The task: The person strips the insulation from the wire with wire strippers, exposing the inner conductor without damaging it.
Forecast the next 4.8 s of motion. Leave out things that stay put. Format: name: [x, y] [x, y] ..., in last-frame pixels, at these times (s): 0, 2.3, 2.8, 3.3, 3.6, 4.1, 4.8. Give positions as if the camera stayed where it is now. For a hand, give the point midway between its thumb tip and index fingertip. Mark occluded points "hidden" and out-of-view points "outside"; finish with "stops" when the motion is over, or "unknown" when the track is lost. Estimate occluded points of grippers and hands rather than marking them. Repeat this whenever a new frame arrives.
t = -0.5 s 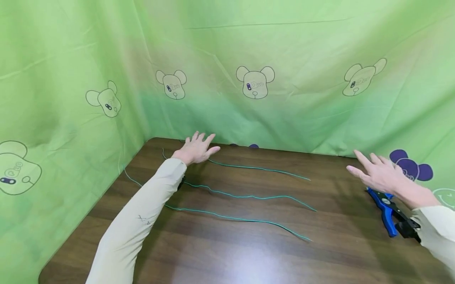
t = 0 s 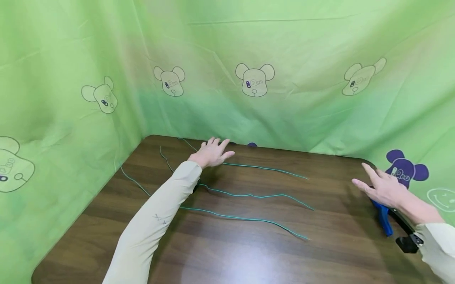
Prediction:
blue and black wire stripper: [382, 208] hidden hidden [378, 196] [375, 185] [362, 167] [343, 158]
green insulated wire: [242, 165] [242, 165] [242, 167] [241, 174] [242, 174] [235, 173] [233, 168]
left hand: [245, 146] [286, 174] [288, 175] [289, 179] [288, 179] [287, 171] [287, 161]

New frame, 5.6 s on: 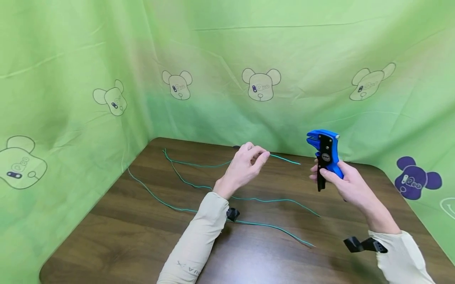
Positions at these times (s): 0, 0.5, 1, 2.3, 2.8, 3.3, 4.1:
blue and black wire stripper: [327, 157] [313, 158] [309, 165] [304, 171] [303, 170] [306, 166] [305, 165]
green insulated wire: [224, 163] [212, 157] [210, 155] stops
left hand: [280, 157] [266, 152] [261, 151] [265, 156] stops
right hand: [329, 165] [314, 170] [308, 178] [303, 188] [301, 190] [304, 186] [304, 185]

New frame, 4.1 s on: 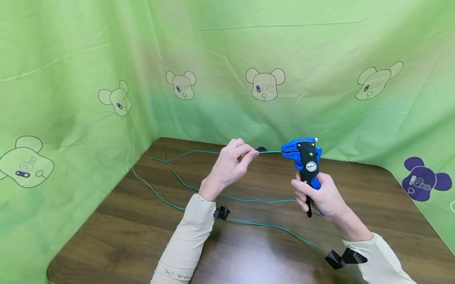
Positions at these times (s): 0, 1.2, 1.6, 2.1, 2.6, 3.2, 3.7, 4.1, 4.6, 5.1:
blue and black wire stripper: [310, 166] [322, 163] [318, 165] [315, 166] [316, 168] [321, 168] [323, 167] [325, 168] stops
green insulated wire: [215, 152] [206, 152] [209, 160] [207, 164] [208, 177] stops
left hand: [268, 157] [259, 152] [266, 155] [267, 163] [280, 170] [297, 186] [302, 195] stops
right hand: [308, 185] [321, 177] [319, 176] [319, 178] [321, 178] [325, 177] [326, 175] stops

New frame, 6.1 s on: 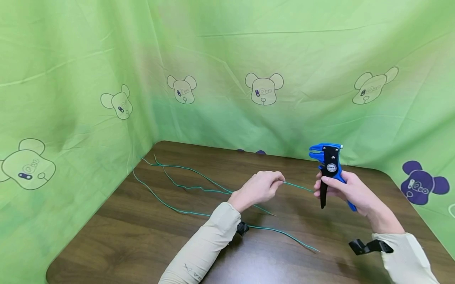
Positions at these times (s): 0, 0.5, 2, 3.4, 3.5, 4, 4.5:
blue and black wire stripper: [331, 167] [331, 168] [323, 173] [319, 177] stops
green insulated wire: [223, 192] [218, 188] [212, 182] stops
left hand: [295, 183] [288, 174] [281, 160] [277, 157] stops
right hand: [332, 177] [333, 179] [324, 185] [319, 190] [319, 190] [317, 192] [314, 193]

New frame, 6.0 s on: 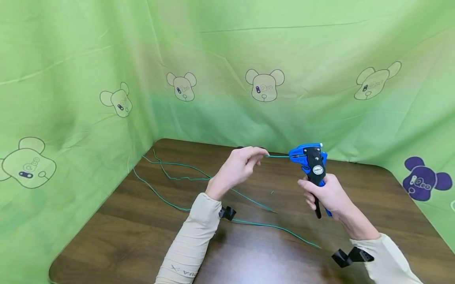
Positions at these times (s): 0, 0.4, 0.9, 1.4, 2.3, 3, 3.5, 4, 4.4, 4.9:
blue and black wire stripper: [316, 169] [318, 168] [318, 168] [343, 161] [328, 167] [324, 172] [320, 174] [319, 177] stops
green insulated wire: [206, 179] [207, 180] [208, 181] [199, 175] [214, 177] [218, 184] [221, 189] [221, 196] stops
left hand: [276, 156] [277, 157] [274, 157] [260, 151] [274, 164] [279, 181] [281, 191] [291, 197] [307, 215] [309, 237]
right hand: [313, 185] [318, 186] [321, 185] [337, 177] [332, 177] [333, 183] [331, 186] [330, 188] stops

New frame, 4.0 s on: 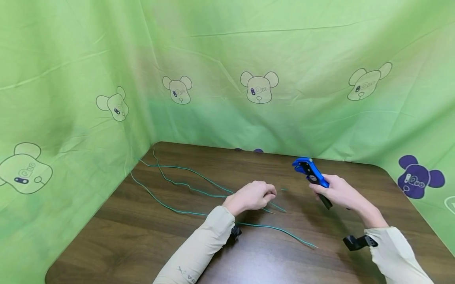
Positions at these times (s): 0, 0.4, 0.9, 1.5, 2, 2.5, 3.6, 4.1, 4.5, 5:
green insulated wire: [203, 215] [203, 215] [203, 215] [204, 217] [207, 220] [209, 219] [200, 206] [195, 201] stops
left hand: [287, 197] [302, 215] [305, 237] [297, 235] [299, 224] [299, 208] [284, 177] [276, 169] stops
right hand: [324, 188] [323, 188] [322, 188] [321, 190] [320, 189] [319, 188] [314, 187] stops

